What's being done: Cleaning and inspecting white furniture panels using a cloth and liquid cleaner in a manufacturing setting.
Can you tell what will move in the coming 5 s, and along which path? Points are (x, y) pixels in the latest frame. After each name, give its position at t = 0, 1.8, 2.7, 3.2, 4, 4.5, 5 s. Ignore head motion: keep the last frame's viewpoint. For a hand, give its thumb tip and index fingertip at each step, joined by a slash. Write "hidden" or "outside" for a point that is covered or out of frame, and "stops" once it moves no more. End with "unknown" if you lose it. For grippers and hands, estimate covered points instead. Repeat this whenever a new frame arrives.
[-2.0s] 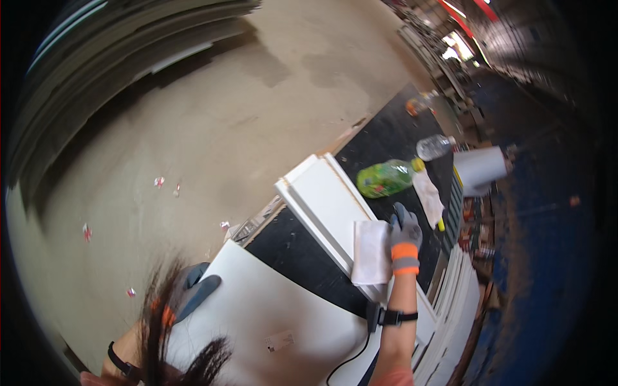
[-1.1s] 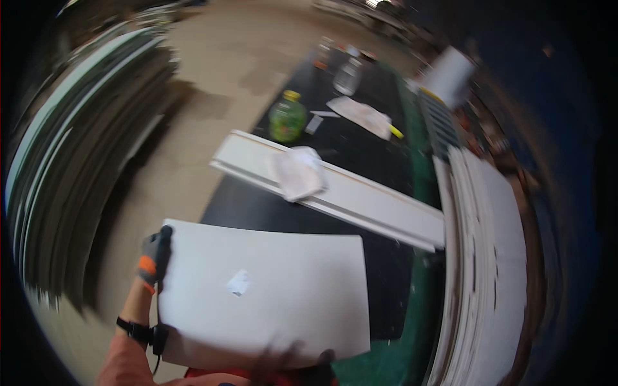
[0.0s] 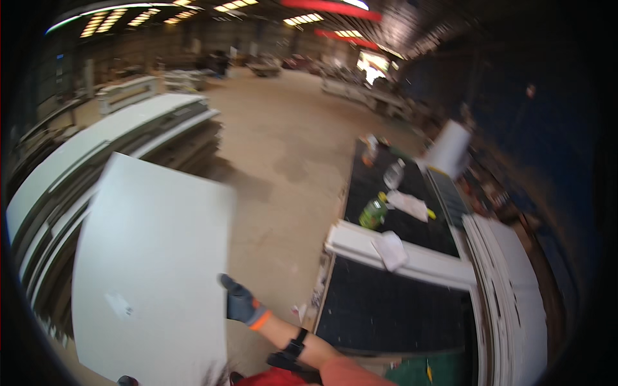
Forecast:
white panel with label sticker: (153, 275) (145, 119) (129, 120) (156, 101) (156, 101) hidden hidden
left hand: (129, 377)/(131, 369) (158, 138)/(159, 138) (126, 138)/(119, 133) (171, 132)/(171, 128) (238, 175)/(238, 178) (265, 145)/(266, 148) (335, 151)/(337, 154)
right hand: (223, 280)/(199, 285) (172, 126)/(169, 116) (154, 124)/(150, 119) (194, 156)/(192, 155) (267, 164)/(270, 167) (311, 129)/(315, 130) (336, 95)/(343, 90)

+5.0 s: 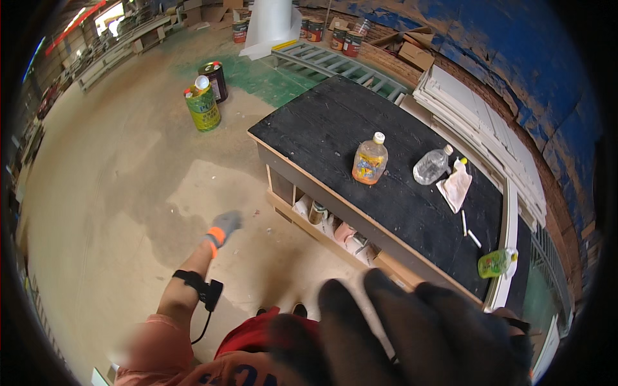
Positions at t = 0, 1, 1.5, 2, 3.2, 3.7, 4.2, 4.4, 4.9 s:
plain white square panel: (454, 94) (454, 94) (454, 94) (454, 94) (454, 94) (438, 94) (436, 90) (436, 90) (437, 82)
left hand: (222, 221)/(226, 217) (167, 171)/(169, 173) (184, 131)/(185, 134) (241, 100)/(240, 104) (377, 92)/(376, 91) (419, 84)/(415, 88) (415, 80)/(415, 82) (414, 80)/(414, 83) (419, 66)/(420, 70)
right hand: (310, 363)/(291, 319) (268, 116)/(284, 108) (270, 117)/(285, 110) (308, 69)/(317, 66) (385, 82)/(392, 84) (419, 80)/(425, 80) (424, 86)/(430, 88) stops

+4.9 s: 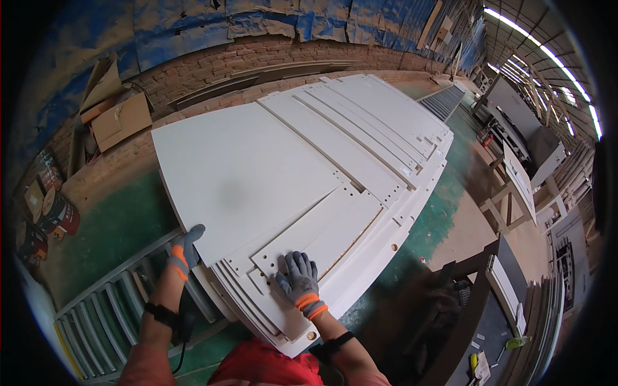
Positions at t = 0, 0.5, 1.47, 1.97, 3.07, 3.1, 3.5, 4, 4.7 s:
plain white square panel: (241, 174) (236, 180) (305, 257) (324, 241) (438, 273) (440, 271) (465, 213) (497, 194) (514, 207)
left hand: (201, 228)/(207, 223) (201, 237)/(210, 225) (246, 299)/(258, 305) (283, 219)/(290, 223) (243, 248)/(251, 244) (246, 249)/(253, 244) (327, 170)/(323, 171) (442, 133)/(437, 143) (492, 177)/(483, 177)
right hand: (281, 278)/(289, 255) (268, 219)/(270, 224) (346, 317)/(342, 317) (362, 304)/(347, 305) (462, 327)/(450, 330) (464, 325)/(452, 328) (496, 267)/(490, 271) (514, 250)/(508, 249) (508, 266)/(500, 271)

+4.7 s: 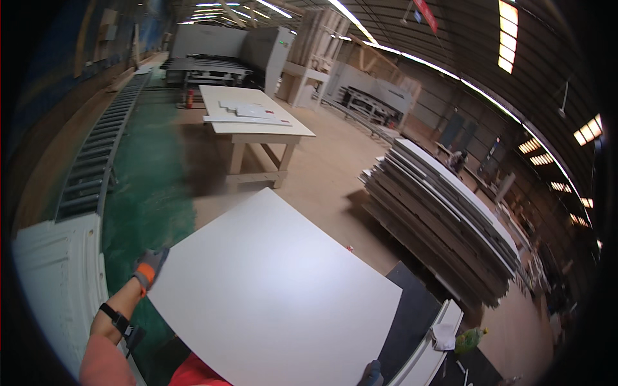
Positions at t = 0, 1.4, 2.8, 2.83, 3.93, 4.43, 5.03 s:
plain white square panel: (275, 299) (335, 322) (365, 337) (365, 336) (375, 322) (366, 326) (365, 325)
folded white cleaning cloth: (443, 337) (443, 337) (443, 337) (443, 337) (441, 327) (441, 300) (427, 287)
left hand: (167, 248)/(158, 260) (356, 231)/(344, 232) (396, 252)/(383, 252) (395, 251)/(383, 251) (399, 251)/(387, 250) (384, 248)/(374, 246) (379, 247)/(370, 246)
right hand: (376, 363)/(367, 363) (285, 360)/(276, 371) (342, 353)/(329, 355) (358, 352)/(348, 358) (442, 322)/(447, 331) (434, 294)/(443, 299) (423, 283)/(431, 284)

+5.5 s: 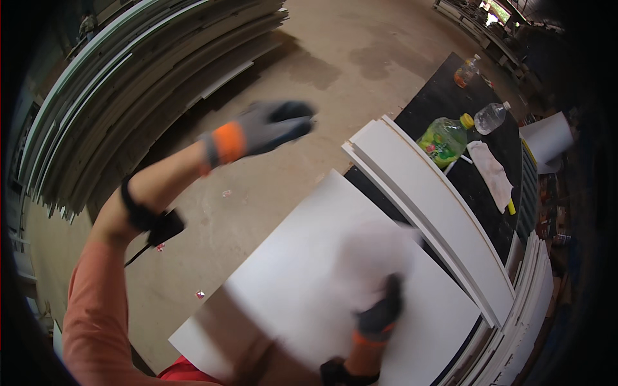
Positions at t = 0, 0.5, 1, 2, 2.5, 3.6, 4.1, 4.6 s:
plain white square panel: (323, 294) (323, 294) (323, 294) (323, 294) (323, 294) (315, 298) (313, 304) (304, 286)
folded white cleaning cloth: (375, 261) (440, 242) (450, 245) (450, 241) (481, 288) (400, 254) (437, 283) (375, 235)
green bottle with yellow cap: (444, 141) (440, 138) (474, 148) (441, 204) (456, 167) (447, 163) stops
left hand: (304, 130)/(302, 115) (437, 146)/(433, 112) (457, 151)/(463, 117) (418, 207)/(446, 194) (455, 173)/(456, 145) (162, 298)/(159, 311) (155, 292)/(155, 304) (154, 288)/(153, 300)
right hand: (370, 283)/(372, 259) (464, 260)/(456, 230) (470, 263)/(461, 238) (481, 264)/(470, 230) (498, 308)/(498, 276) (387, 268)/(412, 252) (423, 291)/(440, 284) (364, 252)/(383, 232)

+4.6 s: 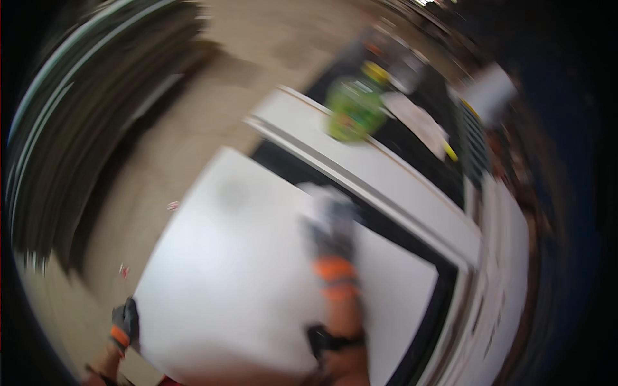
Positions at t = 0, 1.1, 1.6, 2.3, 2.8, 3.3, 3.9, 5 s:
plain white square panel: (275, 275) (268, 283) (265, 316) (278, 302) (283, 306) (263, 316) (280, 298) (310, 287)
folded white cleaning cloth: (321, 203) (154, 262) (232, 164) (151, 288) (145, 324) (252, 135) (144, 331) outside
left hand: (133, 298)/(136, 312) (125, 290)/(139, 288) (122, 323)/(147, 321) (130, 329)/(150, 321) (133, 330)/(147, 326) (116, 326)/(142, 324) (120, 308)/(144, 312) (149, 256)/(156, 245)
right hand: (312, 219)/(325, 196) (159, 278)/(148, 251) (227, 190)/(238, 164) (165, 307)/(149, 279) (158, 337)/(140, 311) (248, 146)/(265, 133) (146, 354)/(137, 329) outside

